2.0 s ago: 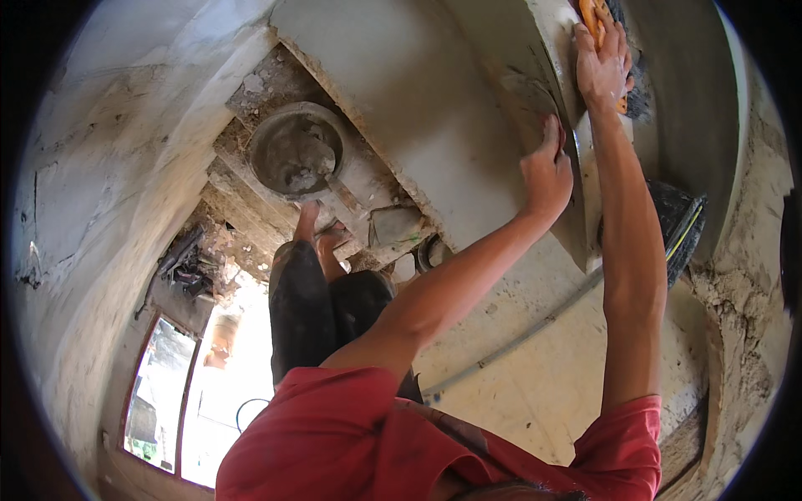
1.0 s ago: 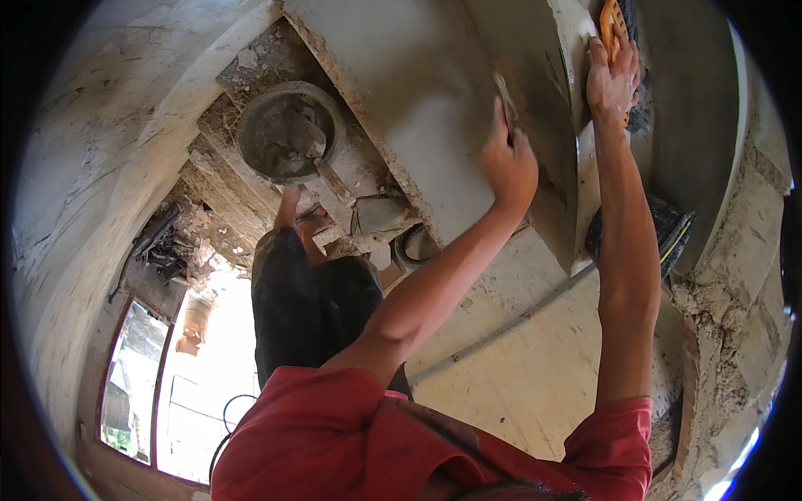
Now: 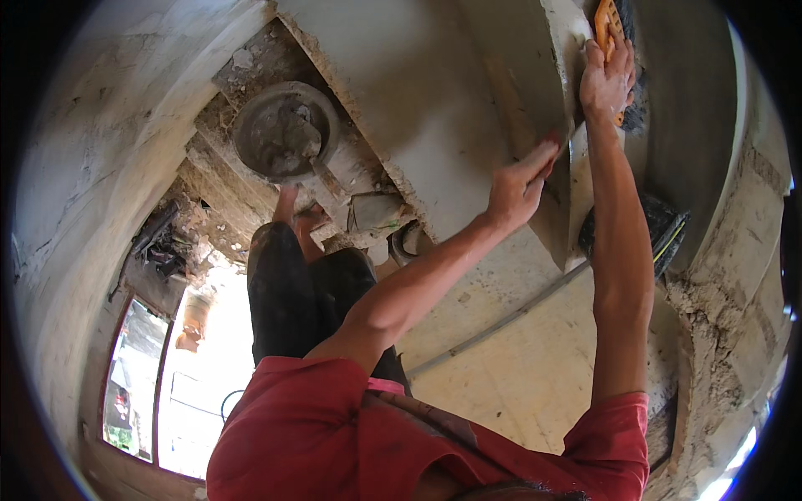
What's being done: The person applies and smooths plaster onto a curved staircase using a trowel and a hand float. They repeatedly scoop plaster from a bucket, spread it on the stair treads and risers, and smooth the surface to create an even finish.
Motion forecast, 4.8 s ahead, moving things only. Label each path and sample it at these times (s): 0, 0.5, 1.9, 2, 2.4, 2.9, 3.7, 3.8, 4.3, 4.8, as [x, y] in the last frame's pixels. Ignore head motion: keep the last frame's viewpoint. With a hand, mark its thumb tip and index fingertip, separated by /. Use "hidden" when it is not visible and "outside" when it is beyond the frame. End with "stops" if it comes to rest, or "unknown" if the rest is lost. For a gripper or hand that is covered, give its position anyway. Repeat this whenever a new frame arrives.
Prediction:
red plastering scraper: [560, 143] [545, 68] [460, 47] [449, 38] outside outside outside outside [449, 0] outside
left hand: [538, 170]/[551, 145] [550, 99]/[534, 63] [464, 59]/[458, 42] [455, 51]/[449, 34] [467, 5]/outside [423, 16]/outside outside outside [452, 18]/[454, 15] [459, 5]/[458, 3]
right hand: [590, 42]/[615, 28] [590, 41]/[615, 26] [592, 47]/[613, 28] [592, 47]/[613, 30] [593, 51]/[612, 33] stops

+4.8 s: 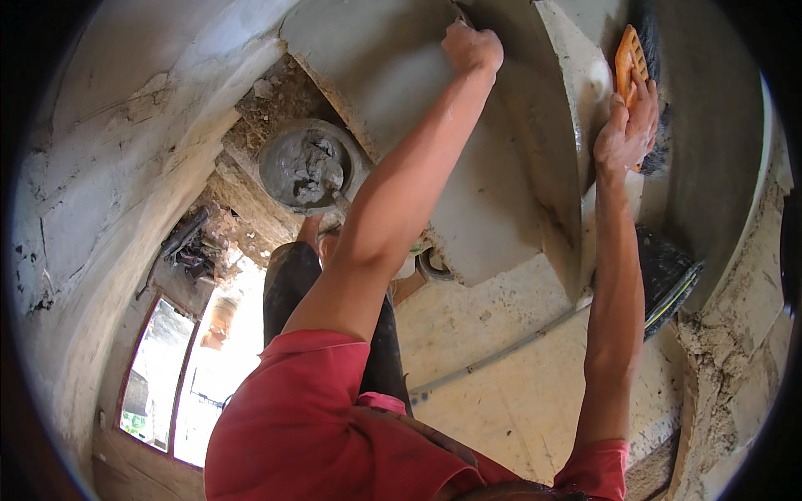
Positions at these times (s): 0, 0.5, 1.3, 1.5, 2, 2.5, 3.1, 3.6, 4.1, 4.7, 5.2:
red plastering scraper: [461, 16] [438, 47] [461, 31] [472, 51] [437, 30] [416, 21] [474, 20] outside [393, 17] [363, 80] [431, 40]
left hand: [475, 36]/[474, 32] [446, 68]/[452, 64] [467, 53]/[473, 51] [483, 72]/[485, 68] [443, 43]/[447, 43] [425, 29]/[435, 36] [465, 40]/[472, 42] outside [399, 29]/[411, 33] [362, 69]/[371, 64] [399, 55]/[419, 39]
right hand: [616, 95]/[636, 71] [617, 99]/[636, 73] [615, 102]/[634, 76] [616, 102]/[634, 76] [619, 100]/[637, 76] [621, 102]/[637, 79] [620, 102]/[637, 79] [621, 103]/[637, 80] [617, 98]/[630, 79] [369, 132]/[385, 108] [439, 73]/[450, 68]

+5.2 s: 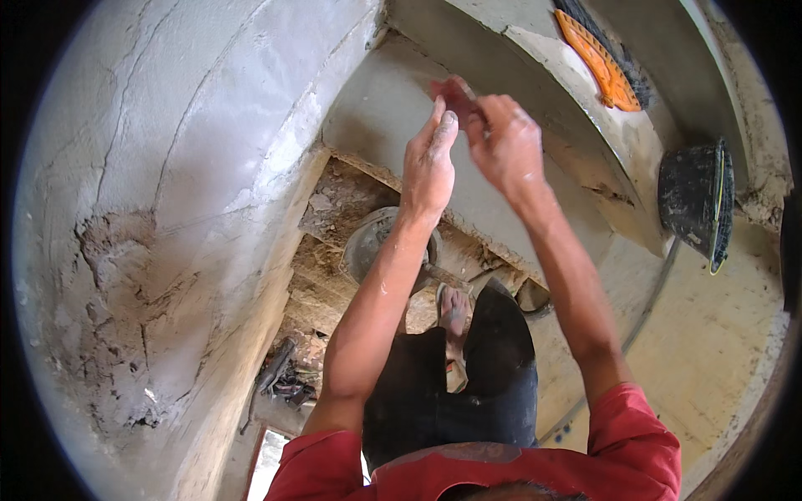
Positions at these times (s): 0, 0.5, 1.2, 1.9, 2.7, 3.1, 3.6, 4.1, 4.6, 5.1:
red plastering scraper: [456, 99] [473, 78] [550, 71] [546, 121] [595, 140] [604, 151] [570, 146] [629, 182] [615, 159] [662, 198]
left hand: [445, 118]/[445, 102] [415, 122]/[399, 99] [523, 14]/[528, 12] [512, 23]/[524, 17] [541, 30]/[536, 17] [598, 72]/[576, 67] [605, 62]/[575, 65] [606, 63]/[577, 71] [602, 68]/[572, 76] [609, 73]/[576, 76]
right hand: [474, 121]/[479, 113] [500, 93]/[505, 85] [576, 71]/[577, 61] [550, 136]/[560, 130] [597, 154]/[605, 151] [615, 166]/[623, 155] [573, 165]/[580, 159] [629, 195]/[638, 190] [631, 175]/[634, 159] [652, 205]/[664, 198]

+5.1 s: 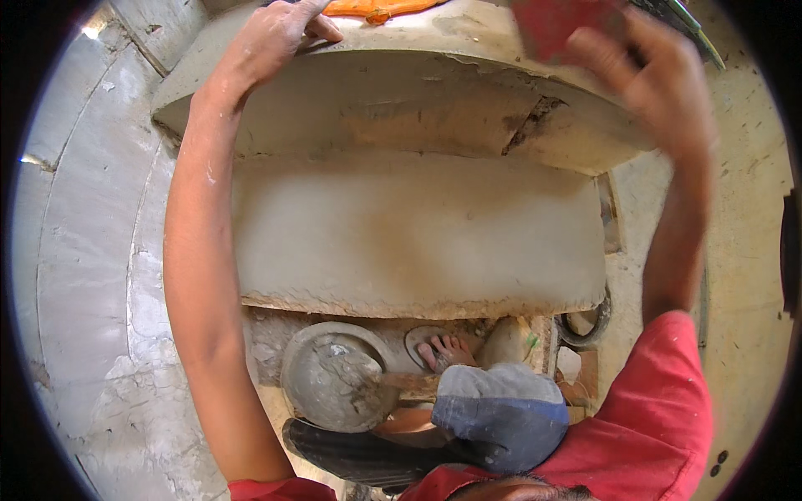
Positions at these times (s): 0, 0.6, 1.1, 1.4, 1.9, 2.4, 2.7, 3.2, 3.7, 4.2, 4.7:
red plastering scraper: [558, 25] [497, 87] [485, 112] [525, 44] [472, 82] [484, 157] [419, 172] [346, 349] [347, 385] [347, 378] [343, 385]
left hand: outside/[333, 35] outside/[415, 32] outside/[416, 30] outside/[415, 30] outside/[422, 31] [342, 226]/[321, 186] [334, 243]/[311, 207] [269, 347]/[258, 335] [280, 376]/[285, 376] [287, 374]/[296, 377] [289, 373]/[299, 371]
right hand: [556, 46]/[564, 25] [510, 108]/[522, 104] [522, 105]/[517, 81] [567, 56]/[555, 35] [501, 103]/[510, 99] [506, 179]/[510, 167] [450, 183]/[450, 172] [379, 327]/[352, 327] [353, 368]/[327, 377] [341, 377]/[350, 372] [334, 379]/[339, 381]

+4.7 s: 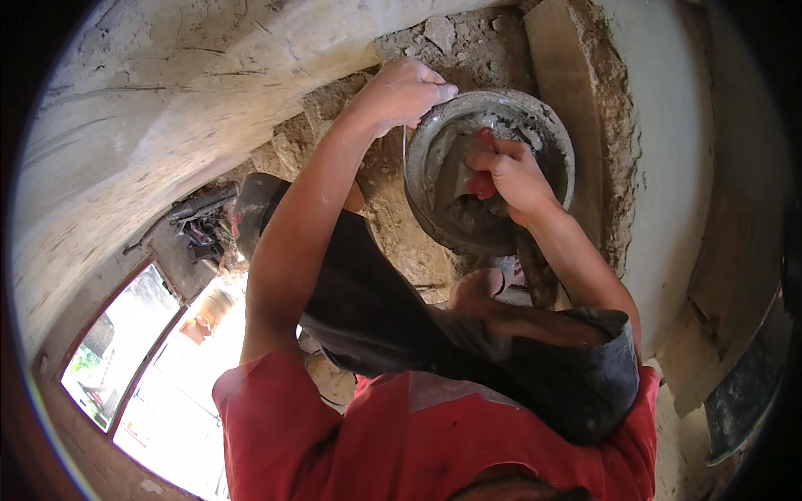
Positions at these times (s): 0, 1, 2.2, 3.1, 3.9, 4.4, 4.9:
red plastering scraper: [466, 173] [727, 225] [745, 308] [668, 266] [749, 336] [731, 226] [731, 234]
left hand: [455, 90]/[448, 98] [679, 215]/[677, 208] [672, 189]/[696, 164] [671, 182]/[696, 164] [673, 185]/[697, 164] [674, 181]/[698, 157] [676, 173]/[697, 140]
right hand: [474, 159]/[465, 162] [716, 258]/[721, 242] [730, 322]/[734, 328] [655, 293]/[665, 288] [739, 333]/[742, 337] [726, 238]/[729, 248] [724, 260]/[729, 266]

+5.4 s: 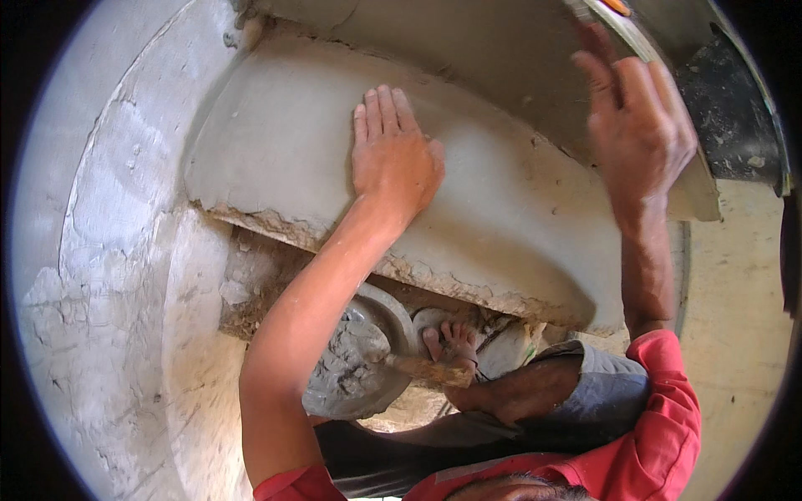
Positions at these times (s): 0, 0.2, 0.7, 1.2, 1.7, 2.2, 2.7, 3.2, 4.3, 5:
red plastering scraper: [594, 35] [436, 98] [651, 67] [653, 70] [554, 30] [680, 148] [667, 139] [652, 102] [522, 21] [434, 45]
left hand: [425, 141]/[392, 92] [421, 139]/[387, 90] [413, 140]/[383, 94] [409, 140]/[383, 94] unknown
right hand: [572, 70]/[585, 75] [470, 109]/[479, 108] [655, 73]/[668, 80] [685, 59]/[683, 53] [559, 57]/[580, 77] [673, 158]/[679, 154] [660, 161]/[665, 171] [644, 120]/[654, 121] [511, 42]/[532, 44] [445, 58]/[468, 52]

